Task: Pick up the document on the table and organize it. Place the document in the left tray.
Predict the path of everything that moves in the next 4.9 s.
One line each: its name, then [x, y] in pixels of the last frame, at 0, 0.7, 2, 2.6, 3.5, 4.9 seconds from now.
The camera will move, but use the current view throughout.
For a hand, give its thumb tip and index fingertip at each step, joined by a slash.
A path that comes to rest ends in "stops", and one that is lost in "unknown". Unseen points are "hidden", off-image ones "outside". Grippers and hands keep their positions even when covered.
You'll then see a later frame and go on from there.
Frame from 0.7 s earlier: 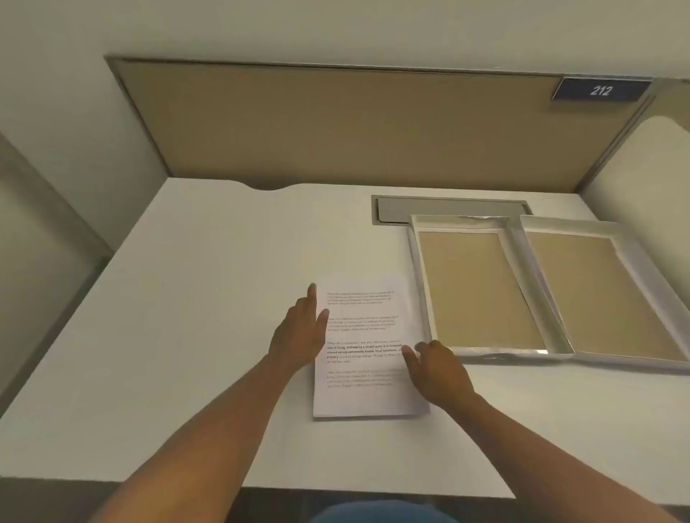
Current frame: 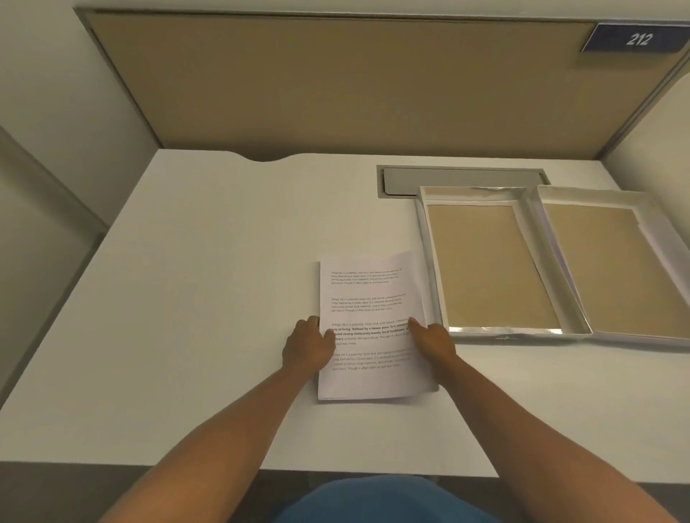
stack of printed white paper: [374, 326] [369, 324] [373, 281] [380, 292] [469, 259] [494, 259]
left hand: [330, 328]/[321, 328] [327, 331]/[322, 326] [332, 291]/[328, 280] [342, 329]/[338, 314] [447, 288]/[445, 276] [476, 319]/[437, 274]
right hand: [408, 315]/[417, 332] [404, 308]/[404, 325] [411, 301]/[410, 285] [409, 335]/[414, 316] [510, 295]/[508, 289] [525, 319]/[550, 264]

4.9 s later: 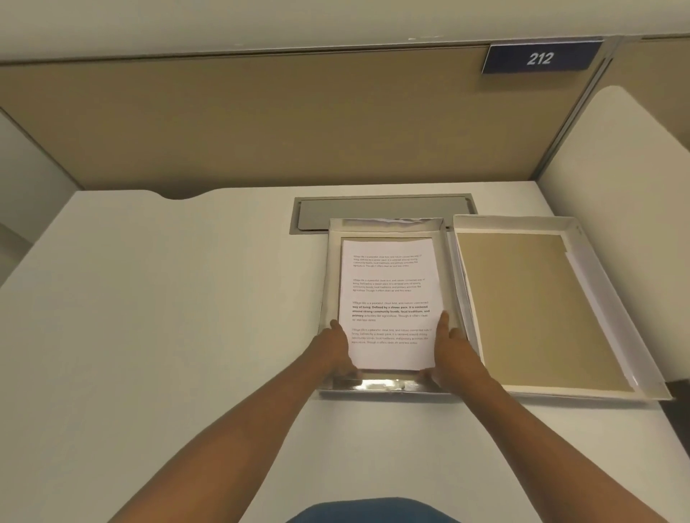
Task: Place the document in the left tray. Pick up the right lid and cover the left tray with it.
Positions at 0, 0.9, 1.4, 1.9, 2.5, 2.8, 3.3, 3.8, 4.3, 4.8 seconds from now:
white box lid with floral patches: [539, 306] [539, 306] [539, 306] [539, 306] [539, 306] [541, 306] [550, 292] [499, 169] [431, 233] [391, 289]
left hand: [363, 375]/[332, 320] [373, 330]/[331, 287] [349, 259]/[334, 232] [343, 255]/[345, 242] [357, 252]/[347, 233] [371, 261]/[366, 249] [383, 276]/[385, 260] [380, 266]/[374, 250] [332, 267]/[356, 284] [310, 296]/[322, 315]
right hand: [416, 374]/[446, 310] [426, 328]/[448, 315] [435, 254]/[439, 249] [432, 245]/[428, 244] [466, 258]/[464, 261] [464, 289]/[472, 300] [507, 310]/[504, 319] [557, 195]/[545, 196] [533, 240]/[507, 241] [459, 319]/[471, 321]

